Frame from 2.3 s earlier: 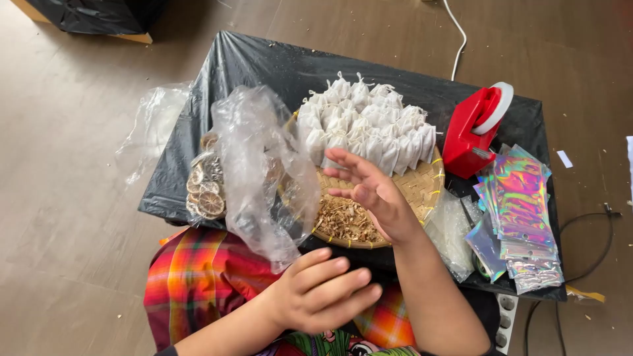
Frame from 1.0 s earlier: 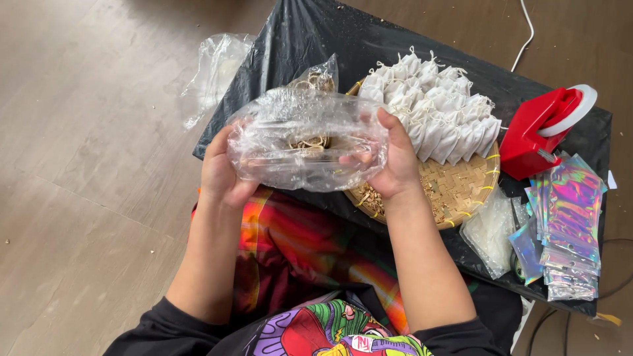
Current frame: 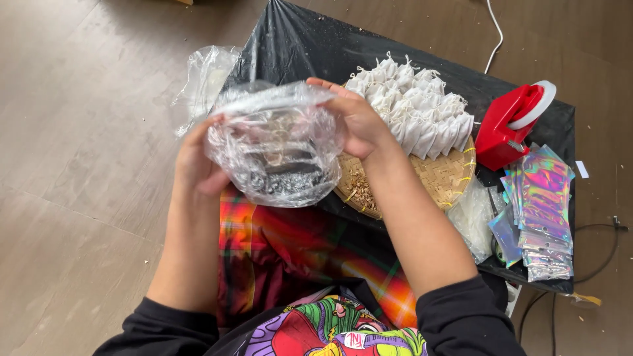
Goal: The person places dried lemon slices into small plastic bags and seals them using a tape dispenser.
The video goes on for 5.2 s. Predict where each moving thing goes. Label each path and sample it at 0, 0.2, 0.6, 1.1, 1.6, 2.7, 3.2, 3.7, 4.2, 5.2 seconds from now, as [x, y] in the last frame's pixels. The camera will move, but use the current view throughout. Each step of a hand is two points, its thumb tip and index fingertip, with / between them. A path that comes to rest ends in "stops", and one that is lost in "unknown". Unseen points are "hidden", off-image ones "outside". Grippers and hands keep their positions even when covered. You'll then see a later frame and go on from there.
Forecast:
large clear plastic bag of dried lemon slices: [277, 144] [287, 141] [376, 156] [398, 194] [400, 197] [399, 188] [411, 189] [419, 181] [410, 182] [404, 176]
left hand: [223, 113]/[239, 109] [216, 98]/[229, 93] [316, 113]/[312, 91] [367, 171]/[363, 136] [360, 192]/[361, 153] [365, 148]/[354, 131] [353, 182]/[329, 164] [400, 173]/[394, 164] [393, 160]/[364, 163] [363, 181]/[379, 135]
right hand: [313, 103]/[307, 86] [364, 93]/[346, 69] [477, 125]/[475, 102] [461, 199]/[469, 179] [458, 206]/[481, 177] [470, 188]/[459, 172] [445, 200]/[485, 177] [458, 188]/[456, 184] [444, 185]/[438, 182] [405, 218]/[445, 151]

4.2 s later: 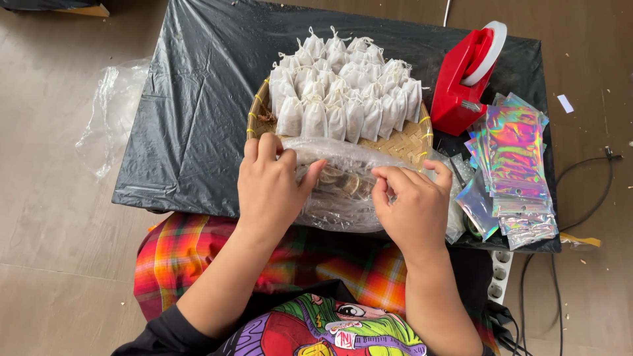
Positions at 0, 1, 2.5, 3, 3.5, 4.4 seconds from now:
large clear plastic bag of dried lemon slices: [342, 182] [339, 174] [342, 168] [342, 175] [339, 168] [335, 174]
left hand: [320, 161]/[288, 171] [294, 189]/[297, 135] [260, 179]/[262, 167] [293, 226]/[300, 176] [287, 176]/[283, 189] [292, 175]/[276, 175]
right hand: [383, 177]/[374, 175] [354, 218]/[381, 135] [415, 175]/[437, 164] [369, 219]/[383, 179] [354, 201]/[360, 210] [356, 207]/[350, 196]

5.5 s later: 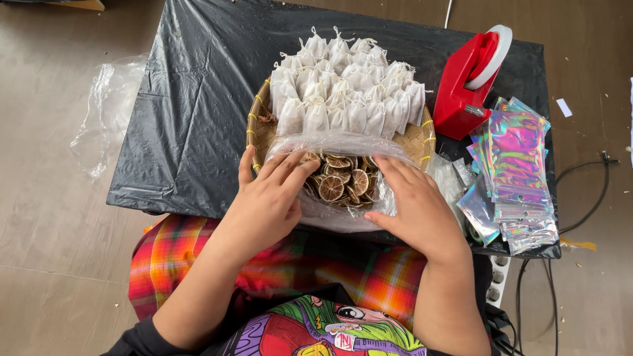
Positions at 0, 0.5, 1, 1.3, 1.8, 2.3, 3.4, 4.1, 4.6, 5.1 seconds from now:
small frosted bag with white dots: hidden hidden hidden hidden hidden hidden [441, 198] [455, 198] [461, 204] [412, 186]
left hand: [289, 206]/[314, 163] [312, 220]/[295, 218] [315, 222]/[302, 215] [312, 223]/[314, 208] [314, 215]/[299, 217] [305, 211]/[302, 171] [424, 266]/[456, 248] [424, 244]/[452, 208] [445, 256]/[453, 211] [393, 212]/[401, 205]
right hand: [371, 218]/[376, 156] [344, 195]/[335, 184] [348, 196]/[333, 166] [347, 206]/[343, 185] [336, 230]/[341, 225] [356, 212]/[377, 165] [448, 216]/[455, 191] [473, 192]/[469, 189] [482, 209]/[475, 201] [446, 249]/[449, 229]

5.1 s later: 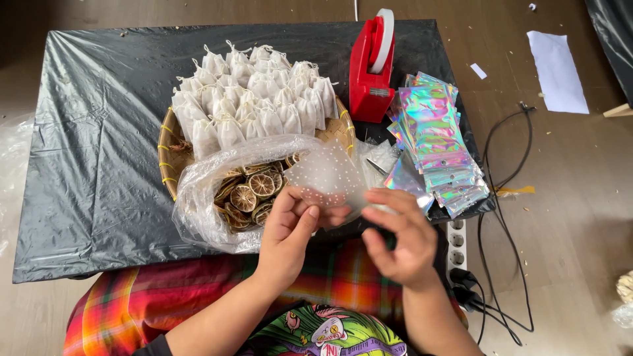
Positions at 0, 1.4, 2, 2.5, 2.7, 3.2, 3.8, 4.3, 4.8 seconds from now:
small frosted bag with white dots: [325, 178] [312, 178] [319, 179] [319, 174] [320, 174] [336, 178] [305, 118] [268, 142] [273, 147]
scissors with green and black handles: [390, 180] [440, 167] [425, 132] stops
left hand: [313, 208]/[319, 199] [296, 207]/[300, 197] [304, 207]/[304, 206] [306, 200]/[306, 197] [306, 199]/[306, 197] [322, 204]/[321, 180] [258, 180]/[219, 151] [236, 181]/[237, 171] [222, 178]/[200, 135]
right hand: [365, 232]/[364, 211] [467, 191]/[456, 187] [455, 149]/[442, 146] [364, 185]/[364, 147] [365, 190]/[365, 157] [387, 166]/[378, 141] [329, 149]/[329, 116] [296, 160]/[286, 141] [296, 168]/[294, 146]

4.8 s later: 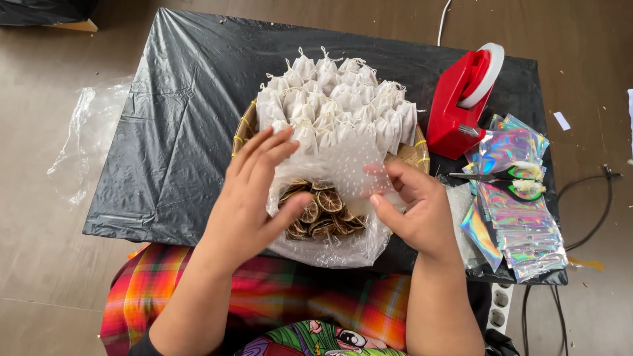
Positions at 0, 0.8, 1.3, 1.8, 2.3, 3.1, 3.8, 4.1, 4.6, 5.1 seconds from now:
small frosted bag with white dots: [354, 169] [332, 185] [329, 187] [332, 182] [331, 181] [334, 185] [341, 182] [342, 182] [342, 181] [346, 177]
left hand: [309, 196]/[296, 147] [317, 182]/[316, 166] [317, 178]/[323, 175] [327, 191]/[327, 168] [328, 192]/[327, 169] [335, 205]/[331, 166] [341, 202]/[340, 169] [343, 201]/[341, 168] [339, 198]/[338, 168] [338, 200]/[339, 171]
right hand: [374, 197]/[376, 174] [346, 184]/[353, 174] [346, 181]/[351, 171] [340, 191]/[352, 174] [340, 186]/[347, 180] [356, 177]/[359, 179] [366, 181]/[361, 179] [367, 181]/[359, 176] [368, 185]/[358, 172] [363, 185]/[351, 171]

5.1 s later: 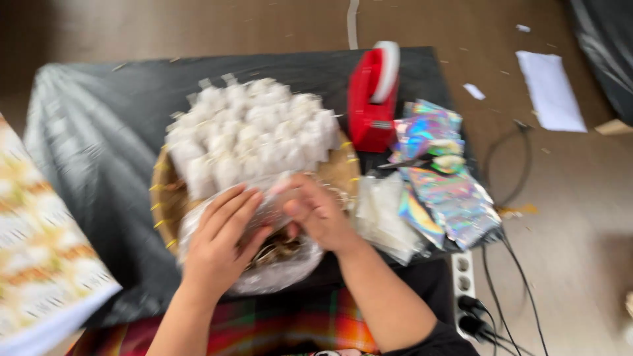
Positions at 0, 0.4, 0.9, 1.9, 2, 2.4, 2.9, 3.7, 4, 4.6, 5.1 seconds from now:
small frosted bag with white dots: [271, 201] [280, 207] [284, 207] [289, 212] [289, 212] [288, 214] [287, 213] [286, 215] [287, 216] [277, 208] [231, 167]
left hand: [268, 227]/[260, 199] [273, 221]/[267, 196] [270, 219]/[273, 201] [291, 233]/[283, 201] [290, 231]/[284, 203] [279, 225]/[279, 205] [267, 224]/[276, 207] [275, 233]/[275, 210] [275, 228]/[274, 211] [263, 219]/[264, 211] [215, 182]/[208, 169]
right hand: [289, 205]/[279, 192] [303, 196]/[282, 203] [315, 201]/[291, 212] [292, 227]/[293, 223] [292, 225]/[293, 231] [293, 222]/[283, 229] [294, 221]/[283, 210] [288, 231]/[289, 200] [290, 224]/[291, 205] [291, 207]/[291, 205] [275, 178]/[254, 172]

